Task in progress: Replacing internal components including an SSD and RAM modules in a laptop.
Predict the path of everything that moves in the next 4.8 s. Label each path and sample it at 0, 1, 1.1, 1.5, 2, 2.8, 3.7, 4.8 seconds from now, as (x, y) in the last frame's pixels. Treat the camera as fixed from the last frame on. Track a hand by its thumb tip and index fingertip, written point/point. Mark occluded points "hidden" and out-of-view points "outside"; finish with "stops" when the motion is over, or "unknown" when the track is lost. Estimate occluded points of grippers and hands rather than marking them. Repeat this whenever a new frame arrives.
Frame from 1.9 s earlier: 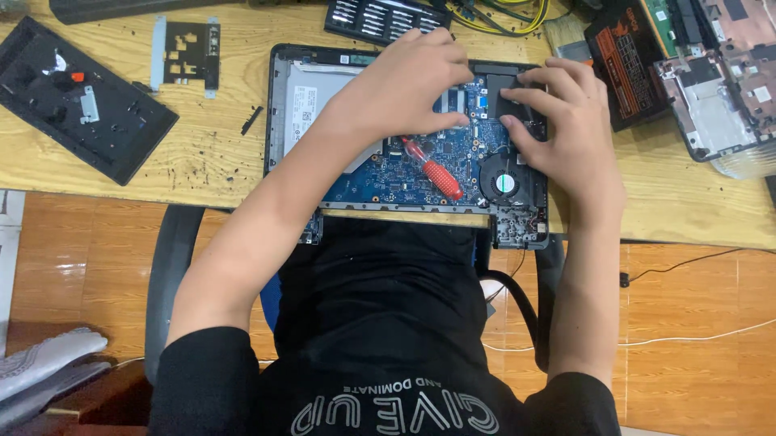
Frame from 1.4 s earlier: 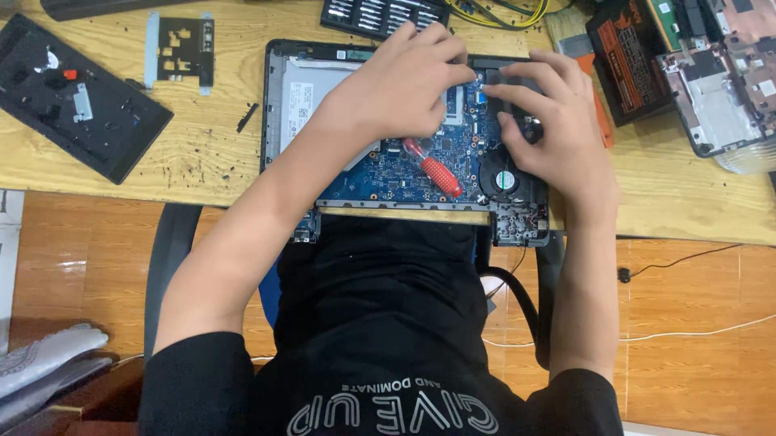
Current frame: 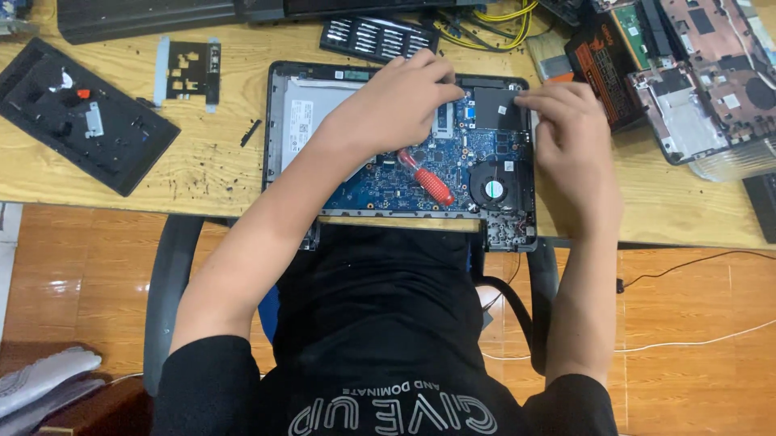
red-handled screwdriver: (418, 171) (496, 117) (510, 101) (544, 106) (527, 147) (513, 154) (516, 136) (546, 57)
tiny screw: hidden hidden hidden hidden (432, 135) (422, 126) (424, 125) (455, 85)
left hand: (426, 112)/(459, 96) (393, 170)/(386, 162) (414, 165)/(409, 153) (429, 158)/(423, 154) (418, 133)/(426, 121) (411, 123)/(420, 116) (421, 139)/(423, 115) (438, 121)/(435, 96)
right hand: (544, 123)/(521, 107) (506, 148)/(507, 124) (522, 134)/(528, 112) (574, 106)/(564, 94) (561, 158)/(570, 131) (538, 177)/(558, 142) (516, 138)/(585, 120) (554, 52)/(624, 37)

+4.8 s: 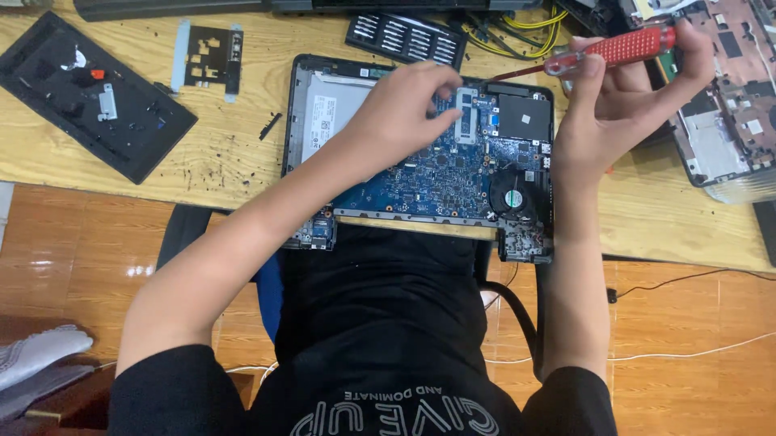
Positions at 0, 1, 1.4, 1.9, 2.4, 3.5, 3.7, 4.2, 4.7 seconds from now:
red-handled screwdriver: (584, 58) (558, 78) (546, 75) (547, 74) (543, 76) (528, 57) stops
left hand: (460, 116)/(458, 91) (474, 104)/(470, 98) (474, 110)/(467, 96) (459, 153)/(467, 123) (457, 154)/(468, 120) stops
right hand: (589, 54)/(667, 43) (551, 79)/(628, 56) (533, 84)/(612, 44) (533, 83)/(606, 47) (529, 83)/(601, 46) (536, 51)/(566, 23) (533, 51)/(560, 28) (540, 52)/(562, 23) (546, 49)/(571, 19)

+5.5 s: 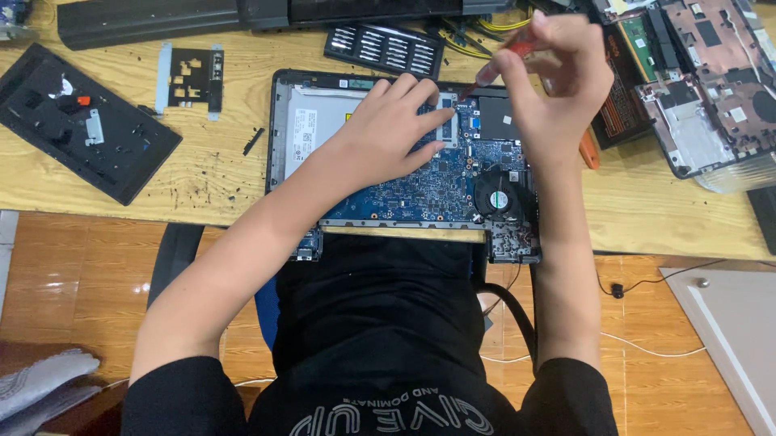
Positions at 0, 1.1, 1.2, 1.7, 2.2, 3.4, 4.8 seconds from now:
red-handled screwdriver: (501, 63) (494, 55) (494, 49) (498, 57) (498, 44) (505, 46) (491, 47)
right hand: (504, 51)/(534, 20) (500, 46)/(526, 1) (498, 48)/outside (500, 48)/(523, 10) (506, 39)/(529, 0) (506, 40)/outside (499, 43)/outside

